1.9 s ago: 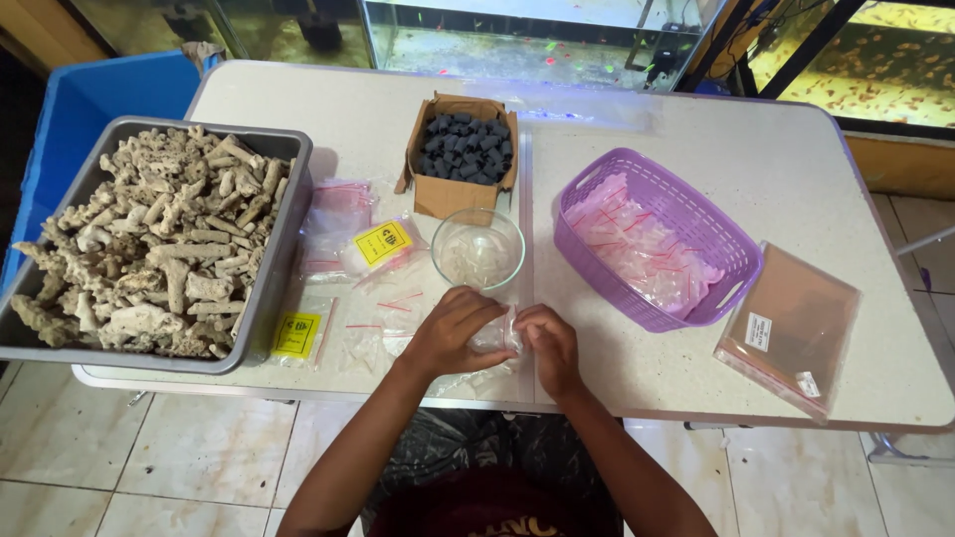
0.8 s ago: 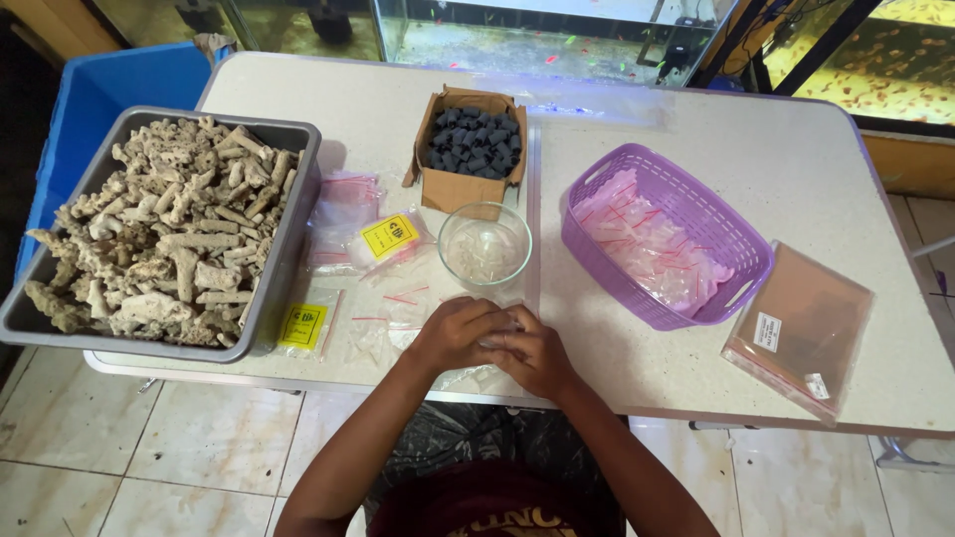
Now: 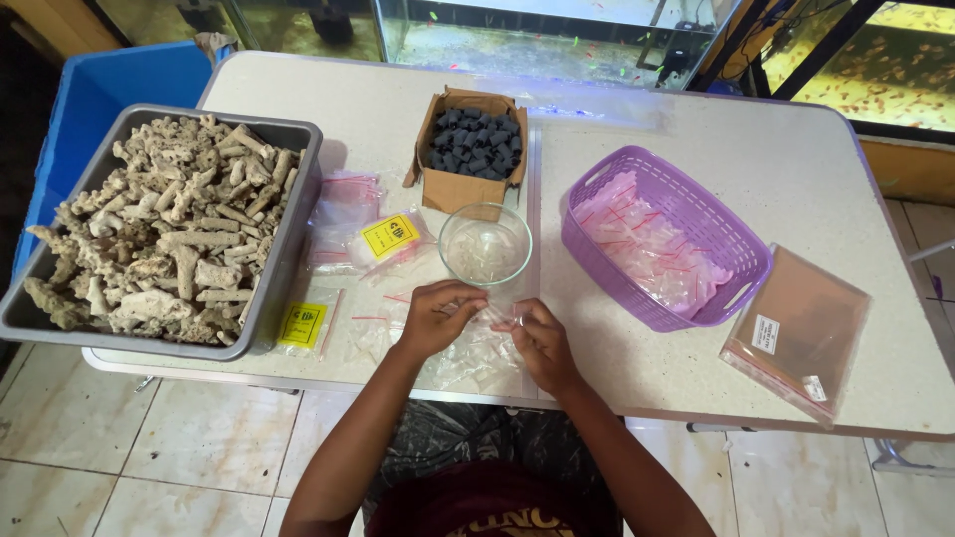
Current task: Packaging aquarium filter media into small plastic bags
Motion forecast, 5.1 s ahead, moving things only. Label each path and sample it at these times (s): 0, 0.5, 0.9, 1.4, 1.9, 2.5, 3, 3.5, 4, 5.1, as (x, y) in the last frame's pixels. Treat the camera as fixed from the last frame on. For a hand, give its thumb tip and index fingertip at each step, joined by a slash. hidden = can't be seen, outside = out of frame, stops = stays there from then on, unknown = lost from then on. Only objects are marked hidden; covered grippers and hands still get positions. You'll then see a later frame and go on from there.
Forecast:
left hand: (487, 302)/(487, 295) (485, 303)/(479, 290) (516, 345)/(507, 309) (509, 340)/(498, 300) (510, 342)/(498, 302) (510, 342)/(500, 300) (511, 341)/(501, 301) (510, 342)/(498, 301) (508, 337)/(497, 300) (509, 340)/(500, 309)
right hand: (515, 327)/(496, 332) (516, 318)/(512, 323) (505, 327)/(504, 335) (536, 299)/(529, 302) (478, 267)/(473, 252) (491, 247)/(487, 250) (489, 257)/(482, 254) (496, 251)/(486, 245) (525, 308)/(524, 301) (496, 336)/(494, 327)

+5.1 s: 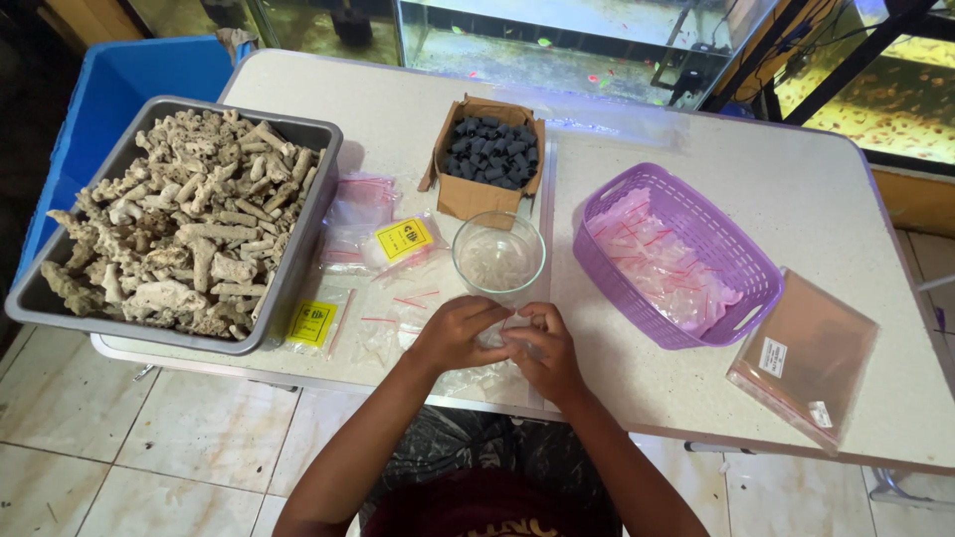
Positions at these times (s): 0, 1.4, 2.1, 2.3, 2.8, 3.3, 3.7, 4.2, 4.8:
right hand: (507, 343)/(504, 334) (533, 321)/(531, 329) (521, 328)/(521, 336) (517, 334)/(515, 344) (540, 279)/(546, 276) (525, 253)/(523, 258) (513, 269)/(507, 268) (510, 272)/(498, 264) (526, 279)/(518, 244)

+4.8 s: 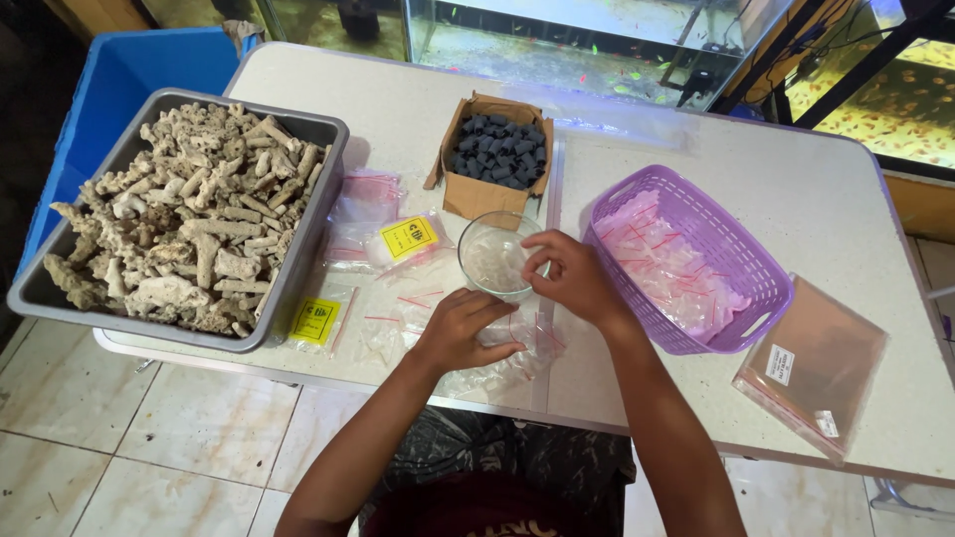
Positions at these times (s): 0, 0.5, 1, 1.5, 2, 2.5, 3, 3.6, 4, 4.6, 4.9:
left hand: (525, 346)/(518, 310) (520, 342)/(513, 304) (522, 342)/(515, 306) (524, 343)/(518, 307) (524, 342)/(519, 305) (523, 342)/(515, 306) (521, 343)/(514, 310) (517, 343)/(513, 295) (508, 334)/(508, 290) (509, 358)/(518, 293) (511, 344)/(517, 293)
right hand: (530, 280)/(522, 244) (585, 305)/(585, 301) (508, 270)/(500, 258) (506, 279)/(503, 275) (517, 264)/(507, 253) (525, 311)/(535, 296) (515, 327)/(514, 332) (531, 321)/(534, 319) (545, 324)/(556, 302) (545, 326)/(553, 306) (537, 329)/(549, 306)

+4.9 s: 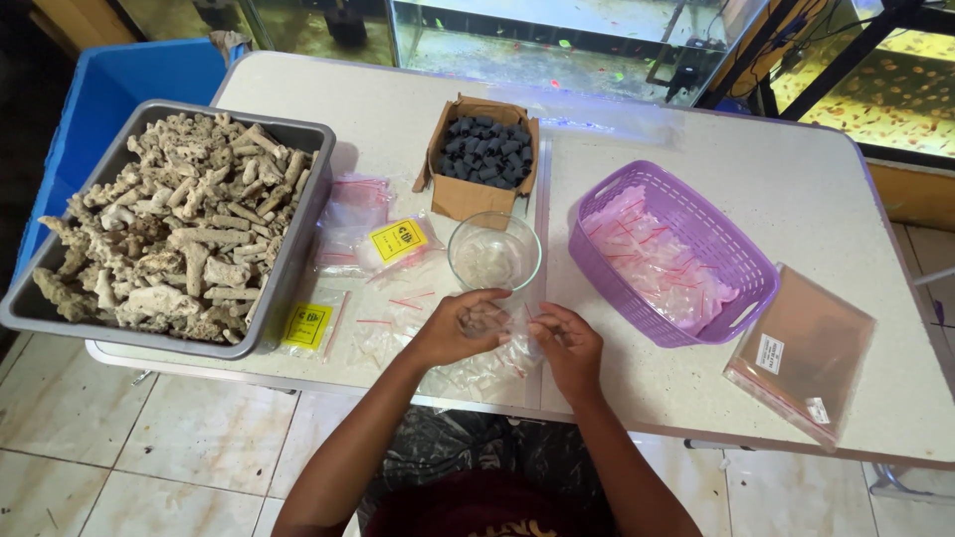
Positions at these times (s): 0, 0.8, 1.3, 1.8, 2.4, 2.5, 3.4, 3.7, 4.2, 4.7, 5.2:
small clear zip bag with red seal: (510, 324) (510, 345) (512, 340) (511, 345) (512, 340) (512, 340) (511, 341) (511, 340) (508, 347) (507, 343) (509, 335)
left hand: (507, 343)/(511, 291) (506, 338)/(511, 325) (504, 330)/(509, 320) (507, 340)/(511, 325) (505, 333)/(510, 324) (503, 330)/(509, 322) (511, 336)/(512, 329) (508, 334)/(511, 325) (512, 347)/(512, 335) (511, 338)/(511, 334) (505, 319)/(506, 316)
right hand: (533, 326)/(543, 304) (512, 342)/(517, 326) (526, 327)/(528, 321) (518, 339)/(517, 328) (519, 337)/(518, 326) (519, 337)/(519, 328) (521, 336)/(516, 324) (519, 337)/(515, 326) (514, 340)/(510, 332) (513, 338)/(510, 329) (528, 328)/(521, 314)

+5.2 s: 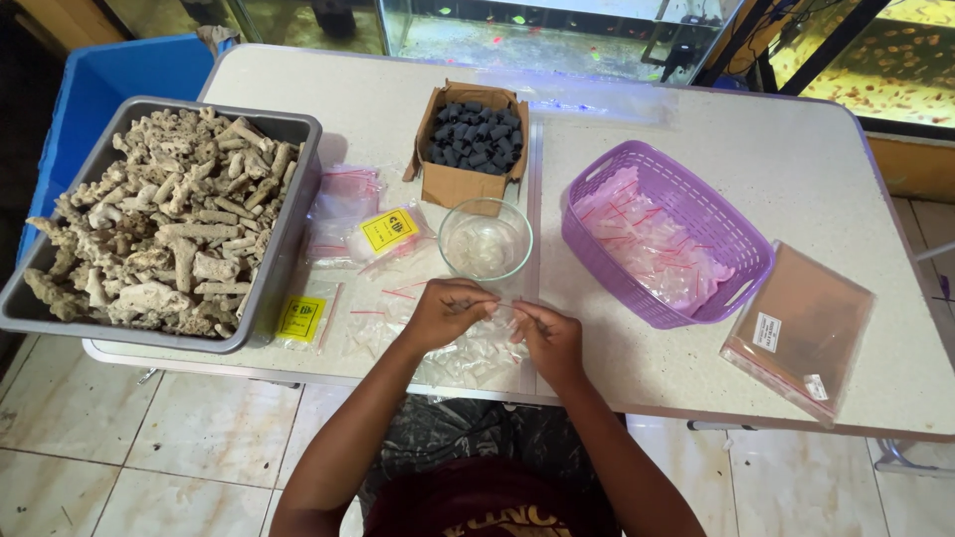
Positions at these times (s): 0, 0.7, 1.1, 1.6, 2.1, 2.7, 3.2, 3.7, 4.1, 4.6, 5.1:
small clear zip bag with red seal: hidden hidden hidden hidden (396, 248) (394, 260) (472, 309) (496, 320) (510, 316) stops
left hand: (496, 306)/(497, 303) (487, 291)/(488, 295) (459, 270)/(449, 287) (411, 264)/(409, 260) (395, 253)/(395, 235) (400, 261)/(397, 254) (452, 300)/(463, 300) (515, 337)/(512, 309) (508, 314)/(510, 313) (502, 313)/(502, 307) (509, 327)/(506, 317)
right hand: (521, 315)/(514, 301) (531, 308)/(536, 286) (532, 307)/(531, 294) (532, 307)/(530, 296) (531, 308)/(528, 297) (528, 307)/(527, 297) (515, 318)/(516, 298) (520, 314)/(515, 310) (516, 315)/(523, 303) (518, 316)/(519, 320) (520, 316)/(515, 317)

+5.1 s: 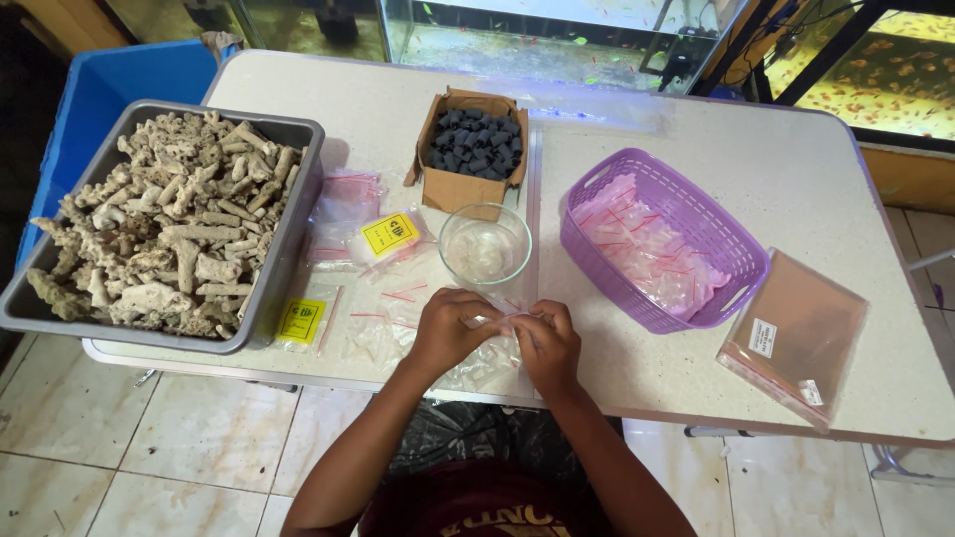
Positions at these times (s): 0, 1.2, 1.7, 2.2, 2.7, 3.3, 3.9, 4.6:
small clear zip bag with red seal: (504, 322) (508, 324) (494, 336) (491, 338) (489, 327) stops
left hand: (507, 330)/(504, 319) (511, 323)/(506, 328) (514, 362)/(513, 305) (512, 357)/(512, 314) (506, 355)/(500, 300) (484, 324)/(476, 293) (480, 317)/(476, 294) (470, 307)/(463, 288)
right hand: (518, 318)/(513, 320) (515, 322)/(515, 318) (510, 336)/(503, 329) (512, 335)/(499, 328) (507, 332)/(501, 326) (510, 322)/(503, 322) stops

